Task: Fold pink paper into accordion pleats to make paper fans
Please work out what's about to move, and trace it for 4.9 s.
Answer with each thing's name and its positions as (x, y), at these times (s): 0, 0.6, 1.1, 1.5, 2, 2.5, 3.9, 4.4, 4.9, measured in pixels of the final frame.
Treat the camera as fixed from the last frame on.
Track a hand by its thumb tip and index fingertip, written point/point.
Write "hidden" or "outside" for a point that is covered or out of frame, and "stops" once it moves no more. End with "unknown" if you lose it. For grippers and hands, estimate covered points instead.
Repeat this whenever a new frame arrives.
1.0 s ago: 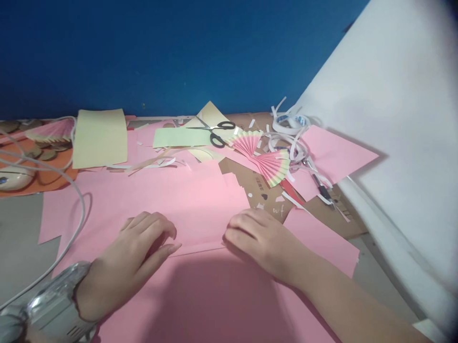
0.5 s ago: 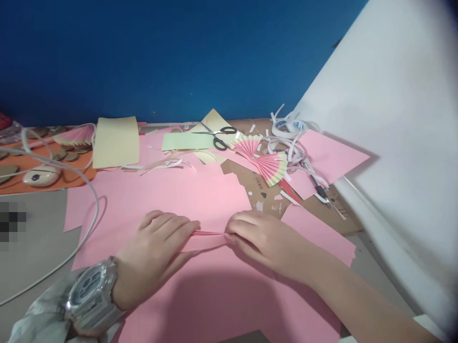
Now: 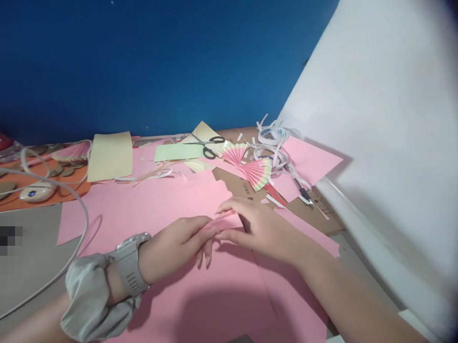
pleated pink paper strip: (213, 229) (209, 244) (206, 250) (207, 247) (220, 225) (235, 213) (229, 220) (221, 224) (215, 223)
left hand: (218, 227)/(218, 250) (224, 228)/(216, 263) (219, 225)/(212, 260) (221, 231)/(224, 263) (213, 225)/(217, 252) (213, 224)/(207, 254) (212, 230)/(216, 251) (220, 231)/(229, 249) (210, 228)/(212, 249)
right hand: (220, 228)/(220, 223) (219, 212)/(228, 226) (220, 216)/(226, 230) (226, 210)/(233, 223) (242, 190)/(243, 203) (270, 180)/(265, 188) (263, 173)/(262, 185) (239, 190)/(229, 197) (225, 211)/(220, 201)

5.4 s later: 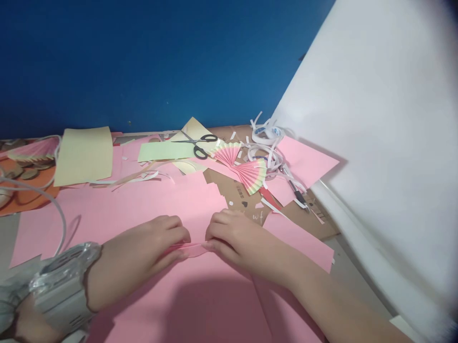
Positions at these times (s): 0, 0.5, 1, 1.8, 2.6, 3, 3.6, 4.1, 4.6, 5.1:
pleated pink paper strip: (196, 249) (195, 234) (197, 232) (197, 215) (198, 234) (199, 232) (199, 244) (196, 240) stops
left hand: (191, 248)/(185, 252) (188, 230)/(188, 234) (189, 231)/(190, 237) (181, 216)/(170, 223) (187, 237)/(186, 240) (183, 235)/(179, 245) (185, 241)/(185, 248) (178, 244)/(180, 253) (192, 244)/(188, 250) (195, 237)/(191, 246)
right hand: (208, 241)/(211, 248) (204, 232)/(207, 235) (201, 234)/(204, 236) (214, 239)/(229, 248) (213, 232)/(211, 235) (213, 231)/(217, 235) (211, 238)/(213, 243) (208, 246)/(208, 235) (205, 236)/(209, 239) (204, 237)/(212, 238)

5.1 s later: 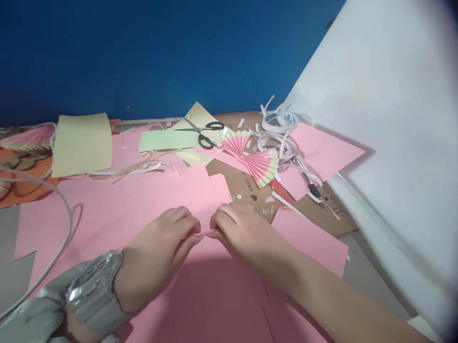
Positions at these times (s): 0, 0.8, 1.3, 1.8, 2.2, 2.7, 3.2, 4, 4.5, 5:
pleated pink paper strip: (205, 233) (196, 233) (190, 237) (173, 243) (177, 244) (174, 238) (170, 236) (201, 223) (195, 236) (199, 239)
left hand: (201, 232)/(197, 240) (175, 235)/(175, 242) (176, 239)/(173, 247) (132, 257)/(127, 258) (141, 254)/(139, 252) (137, 245)/(134, 256) (138, 236)/(142, 232) (187, 226)/(188, 231) (195, 237)/(180, 253) (193, 239)/(190, 250)
right hand: (211, 232)/(219, 233) (215, 230)/(220, 231) (208, 231)/(215, 234) (208, 231)/(215, 235) (214, 233)/(222, 235) (216, 218)/(224, 226) (210, 236)/(200, 238) (212, 230)/(214, 221) (205, 235)/(211, 238) (213, 234)/(217, 244)

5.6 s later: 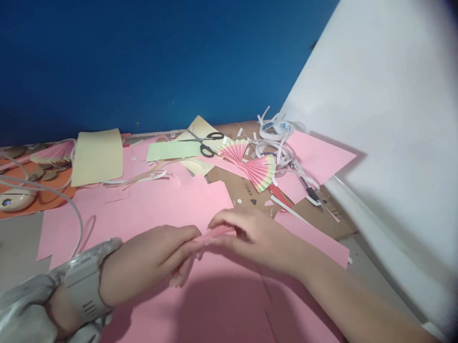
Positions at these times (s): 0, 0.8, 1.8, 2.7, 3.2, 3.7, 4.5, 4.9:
pleated pink paper strip: (203, 239) (205, 233) (206, 266) (221, 264) (221, 258) (227, 259) (217, 255) (210, 251)
left hand: (204, 240)/(193, 268) (193, 241)/(194, 248) (217, 253)/(214, 289) unknown
right hand: (213, 237)/(215, 239) (219, 234)/(220, 230) (212, 249)/(225, 255) (224, 272)/(220, 263) (224, 266)/(226, 251) (229, 261)/(235, 267) (222, 243)/(229, 255) (221, 229)/(230, 244)

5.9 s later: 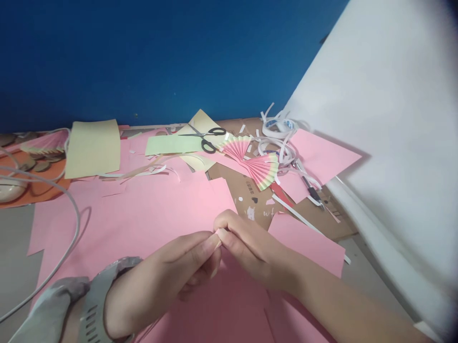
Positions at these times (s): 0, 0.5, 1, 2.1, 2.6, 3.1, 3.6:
pleated pink paper strip: (208, 253) (205, 254) (201, 260) (198, 283) (204, 273) (208, 265) (205, 254)
left hand: (215, 236)/(209, 274) (214, 233)/(204, 270) (210, 229)/(208, 271) (221, 243)/(224, 289) (222, 244)/(226, 280) (224, 243)/(229, 277) (212, 232)/(216, 270)
right hand: (220, 229)/(226, 246) (218, 227)/(224, 249) (219, 233)/(222, 253) (217, 227)/(231, 252) (223, 216)/(243, 232) (218, 221)/(235, 236) (215, 227)/(220, 243)

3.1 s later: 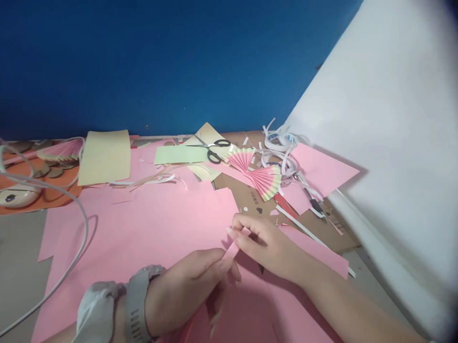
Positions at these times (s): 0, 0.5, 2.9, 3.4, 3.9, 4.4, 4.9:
pleated pink paper strip: (218, 274) (216, 263) (223, 237) (223, 226) (214, 246) (217, 251) (223, 239)
left hand: (233, 252)/(238, 287) (222, 241)/(226, 279) (219, 246)/(223, 268) (215, 232)/(216, 257) (223, 230)/(230, 263) (221, 235)/(220, 281) (225, 236)/(223, 269)
right hand: (227, 230)/(243, 246) (226, 236)/(230, 253) (224, 231)/(223, 232) (222, 229)/(217, 232) (226, 230)/(225, 234) (224, 236)/(229, 240) (230, 228)/(231, 235)

